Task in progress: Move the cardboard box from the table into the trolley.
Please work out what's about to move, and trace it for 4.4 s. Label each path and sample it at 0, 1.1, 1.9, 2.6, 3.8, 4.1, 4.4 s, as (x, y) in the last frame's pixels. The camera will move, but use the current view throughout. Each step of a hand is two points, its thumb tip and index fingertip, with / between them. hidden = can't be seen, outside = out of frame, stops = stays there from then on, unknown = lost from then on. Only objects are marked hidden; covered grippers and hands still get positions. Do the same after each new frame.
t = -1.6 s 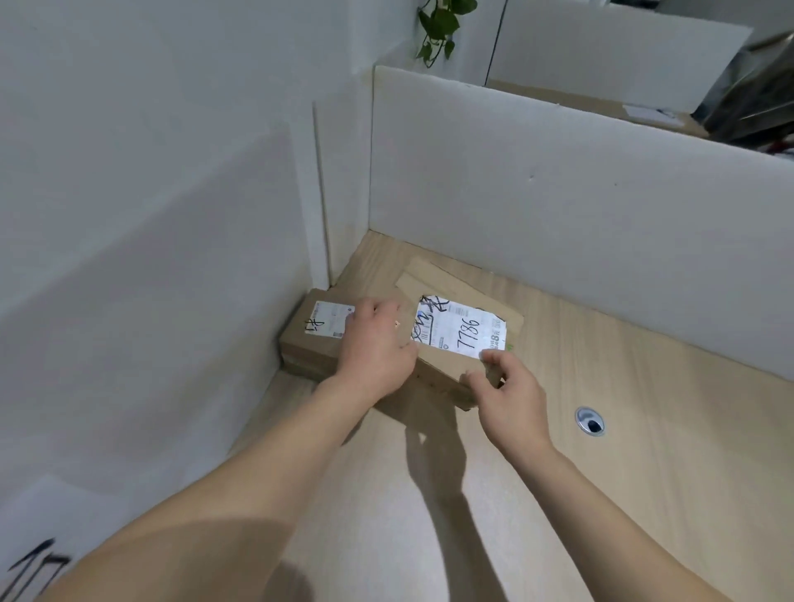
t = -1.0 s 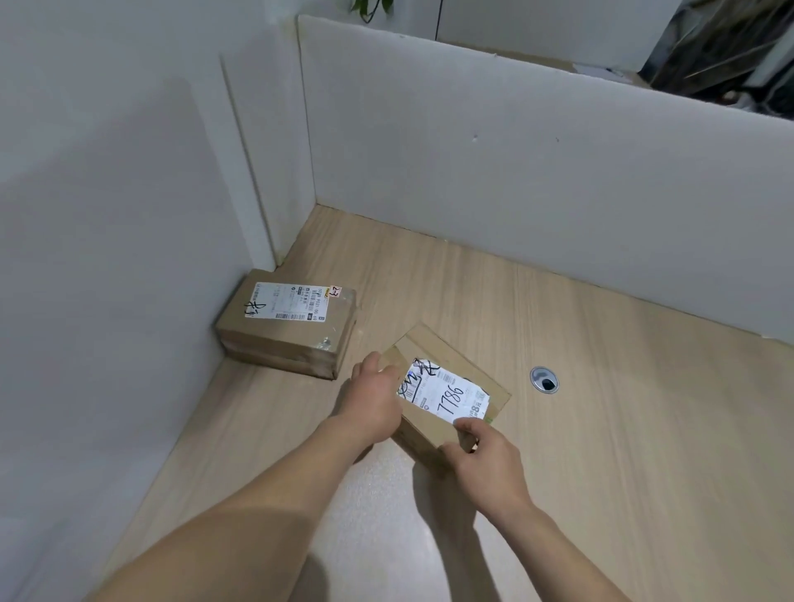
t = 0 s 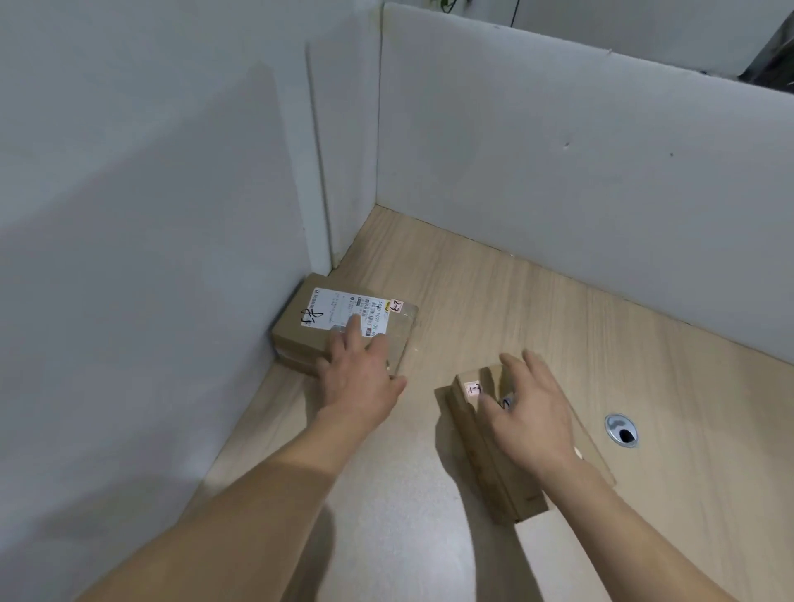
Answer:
cardboard box marked 7786: (524, 437) (532, 435) (518, 436) (534, 443) (511, 449) stops
cardboard box with shiny taped end: (345, 324) (367, 377) (392, 413) (390, 467) (396, 439) stops
left hand: (405, 377)/(385, 339) (350, 414)/(334, 372) (357, 447)/(360, 399) (361, 484)/(350, 471) (385, 464)/(365, 409) (383, 462)/(362, 408) (381, 454)/(364, 406)
right hand: (484, 395)/(505, 354) (401, 404)/(397, 403) (531, 434)/(552, 405) (444, 502)/(442, 447) (575, 452)/(578, 487) (559, 455)/(547, 458) (559, 450)/(545, 470)

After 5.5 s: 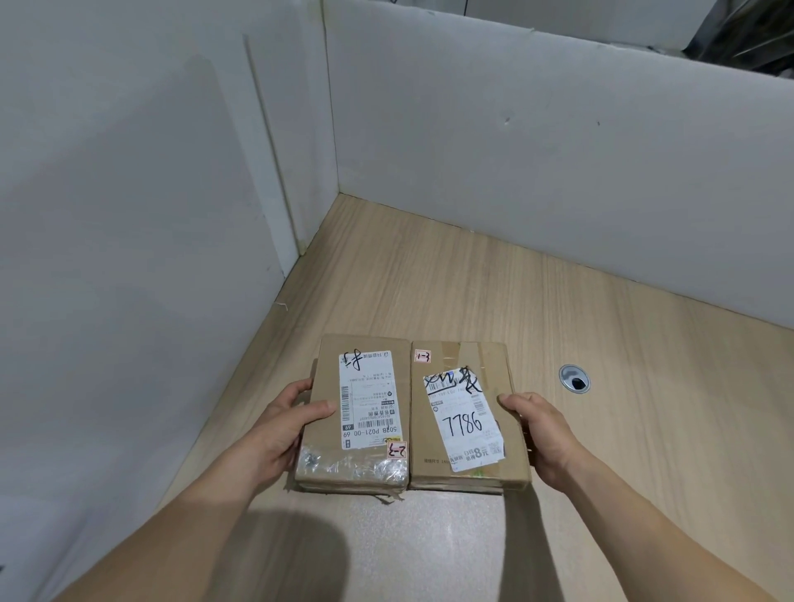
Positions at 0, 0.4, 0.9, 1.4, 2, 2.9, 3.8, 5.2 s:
cardboard box marked 7786: (466, 415) (474, 407) (472, 409) (494, 411) (488, 411) (562, 483) outside hidden
cardboard box with shiny taped end: (357, 413) (344, 402) (347, 411) (335, 395) (341, 401) (357, 544) outside hidden
left hand: (340, 413)/(328, 384) (327, 402)/(311, 362) (328, 410)/(318, 366) (321, 396)/(300, 354) (331, 401)/(304, 363) (340, 598)/(273, 496) unknown
right hand: (496, 400)/(505, 409) (497, 393)/(510, 367) (493, 400)/(511, 370) (495, 391)/(525, 351) (490, 386)/(520, 355) (607, 480)/(603, 408) outside unknown

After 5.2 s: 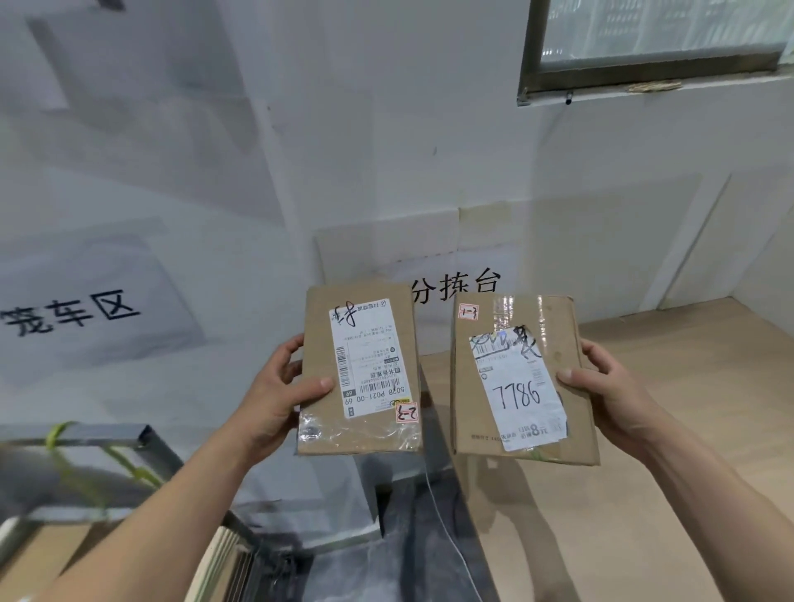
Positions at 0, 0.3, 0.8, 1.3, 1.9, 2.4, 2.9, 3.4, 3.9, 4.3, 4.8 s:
cardboard box marked 7786: (521, 377) (466, 394) (279, 445) (26, 510) outside outside outside outside outside outside outside
cardboard box with shiny taped end: (360, 367) (257, 423) outside outside outside outside outside outside outside outside outside
left hand: (333, 392)/(320, 337) (224, 461)/(229, 383) outside outside outside outside outside outside outside outside outside
right hand: (557, 381)/(551, 343) (498, 399)/(497, 356) (301, 447)/(313, 391) (32, 506)/(74, 436) (33, 488)/(35, 442) outside/(15, 449) outside outside outside outside outside

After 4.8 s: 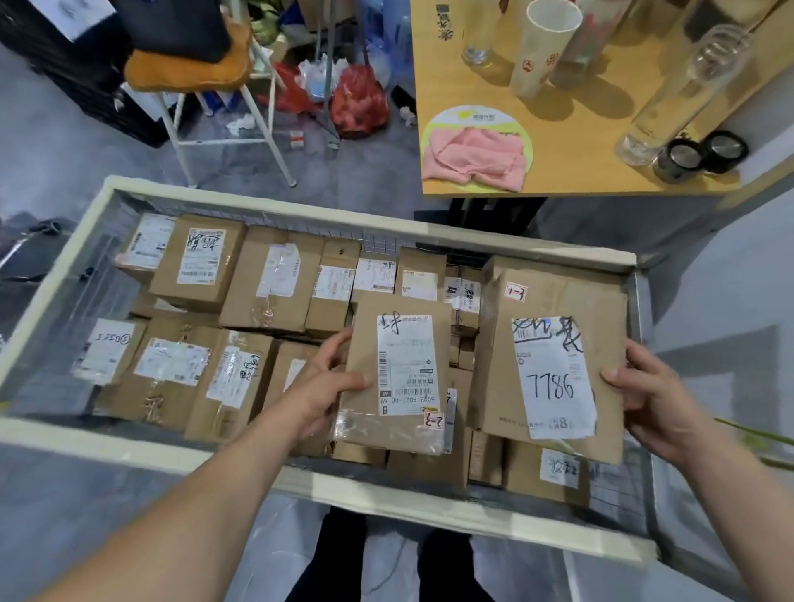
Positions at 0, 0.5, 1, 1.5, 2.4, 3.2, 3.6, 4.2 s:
cardboard box marked 7786: (551, 364) (538, 374) (520, 393) (512, 400) (511, 412) (486, 408) (485, 411) (474, 421)
cardboard box with shiny taped end: (396, 375) (396, 396) (392, 405) (389, 413) (367, 410) (360, 407) stops
left hand: (370, 384)/(360, 333) (373, 406)/(363, 357) (374, 412)/(360, 369) (377, 416)/(354, 371) (398, 442)/(385, 382) (443, 384)/(440, 373) (442, 397)/(444, 378) (449, 415)/(445, 377)
right hand: (601, 379)/(586, 341) (580, 384)/(568, 348) (555, 398)/(544, 361) (547, 404)/(537, 369) (546, 417)/(537, 380) (518, 421)/(522, 374) (514, 402)/(511, 373) (498, 426)/(518, 395)

